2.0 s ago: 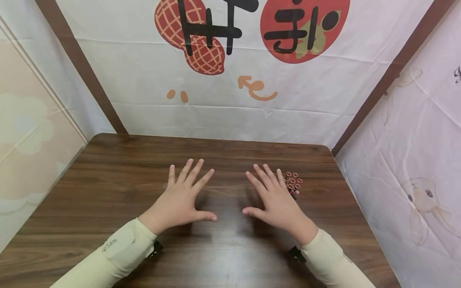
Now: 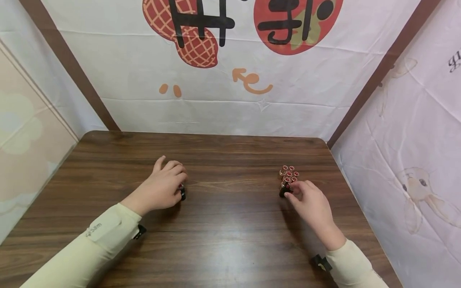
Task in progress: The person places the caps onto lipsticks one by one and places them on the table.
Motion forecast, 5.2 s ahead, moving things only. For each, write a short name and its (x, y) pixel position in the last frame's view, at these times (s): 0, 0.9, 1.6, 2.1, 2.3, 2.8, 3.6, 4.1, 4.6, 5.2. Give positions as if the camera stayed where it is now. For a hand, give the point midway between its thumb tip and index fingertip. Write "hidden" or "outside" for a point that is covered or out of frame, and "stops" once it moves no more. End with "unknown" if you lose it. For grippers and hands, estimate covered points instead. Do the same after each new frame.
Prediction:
black lipstick cap with pink top: (182, 188) hidden (202, 189) (214, 188) (219, 188) (220, 179) (226, 176) (229, 179) (228, 180) (219, 177)
red lipstick with black base: (285, 190) (284, 190) (278, 197) (277, 198) (275, 198) (263, 195) (231, 188) (229, 187) (229, 187) (220, 178)
left hand: (173, 186) (172, 186) (189, 186) (203, 187) (207, 188) (209, 179) (218, 172) (222, 176) (221, 179) (211, 178)
right hand: (279, 190) (277, 189) (269, 195) (267, 198) (266, 200) (254, 198) (221, 192) (219, 187) (217, 188) (207, 186)

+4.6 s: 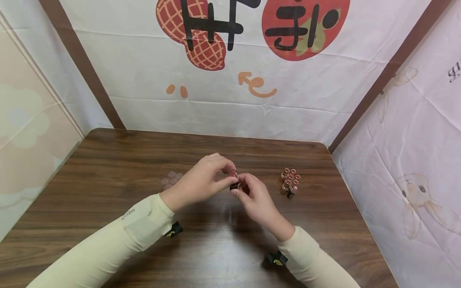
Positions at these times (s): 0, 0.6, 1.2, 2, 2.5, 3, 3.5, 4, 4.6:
black lipstick cap with pink top: (234, 179) (223, 177) (217, 164) (213, 157) (215, 158) stops
red lipstick with black base: (234, 186) (225, 177) (217, 170) (214, 162) (215, 164) (215, 165) stops
left hand: (226, 178) (217, 177) (188, 188) (181, 194) stops
right hand: (222, 187) (212, 185) (208, 171) (205, 162) (206, 163) (211, 159) (232, 163) (266, 175) (288, 187)

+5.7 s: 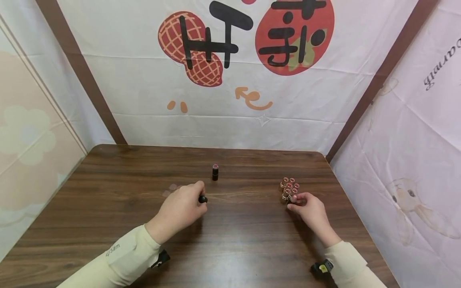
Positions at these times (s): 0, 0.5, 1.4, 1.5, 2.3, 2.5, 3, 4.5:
glossy black lipstick cap: (203, 198) (208, 192) (216, 182) (216, 180) (226, 175) (226, 177) (225, 178) (220, 184)
pink lipstick with black base: (291, 201) (293, 198) (272, 192) (267, 191) (232, 190) (230, 192) (227, 191) hidden
left hand: (193, 202) (199, 196) (210, 187) (210, 185) (220, 179) (221, 180) (220, 181) (213, 188)
right hand: (282, 202) (283, 201) (261, 197) (256, 195) (222, 195) (219, 194) (216, 193) (210, 195)

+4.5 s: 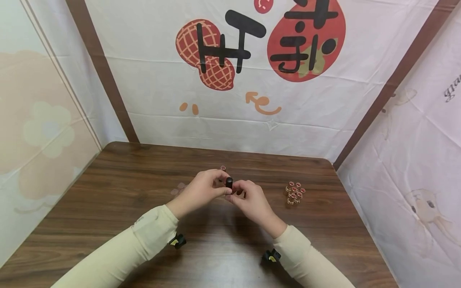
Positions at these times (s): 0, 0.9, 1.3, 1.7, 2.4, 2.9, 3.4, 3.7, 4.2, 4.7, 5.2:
glossy black lipstick cap: (229, 183) (235, 168) (233, 168) stops
left hand: (222, 187) (200, 198) (194, 200) (179, 191) (165, 189) (165, 190) (166, 191) stops
right hand: (219, 194) (223, 176) (222, 175) (220, 175) (221, 176) (229, 176) (239, 177) (252, 179) (288, 177) (300, 186) (295, 192)

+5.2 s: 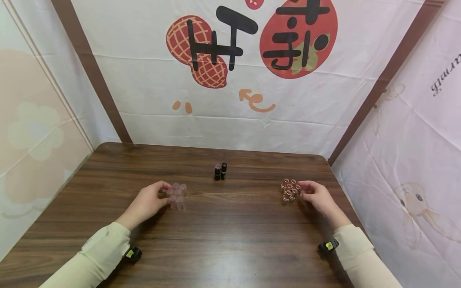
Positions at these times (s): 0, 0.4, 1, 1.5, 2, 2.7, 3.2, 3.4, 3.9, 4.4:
clear lipstick cap: (170, 194) (169, 193) (165, 184) (169, 176) (178, 170) (189, 161) (205, 161) (215, 161) (225, 162) (228, 167)
lipstick in gold tube: (297, 190) (297, 190) (296, 191) (297, 190) (304, 173) (277, 168) (248, 176) (239, 177) (230, 177) (229, 176)
left hand: (162, 194) (161, 193) (157, 186) (162, 178) (172, 172) (183, 164) (199, 165) (208, 164) (218, 165) (221, 169)
right hand: (290, 189) (287, 192) (285, 193) (287, 193) (293, 178) (264, 174) (237, 182) (228, 183) (218, 183) (217, 179)

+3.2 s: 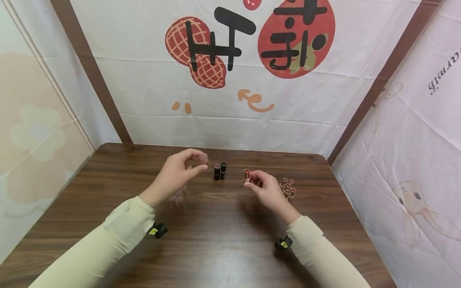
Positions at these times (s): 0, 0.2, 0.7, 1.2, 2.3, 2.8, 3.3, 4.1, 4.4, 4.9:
clear lipstick cap: (204, 161) (213, 160) (223, 162) (227, 166) (226, 170) (236, 159) (234, 165) stops
lipstick in gold tube: (247, 176) (237, 177) (228, 177) (228, 176) (226, 177) (233, 166) (234, 173) stops
left hand: (198, 164) (206, 163) (217, 165) (219, 168) (218, 173) (203, 183) (180, 185) (166, 187) (164, 188) (162, 192)
right hand: (236, 181) (227, 183) (217, 182) (216, 178) (216, 181) (223, 170) (223, 174) (221, 175) (222, 174) (229, 170)

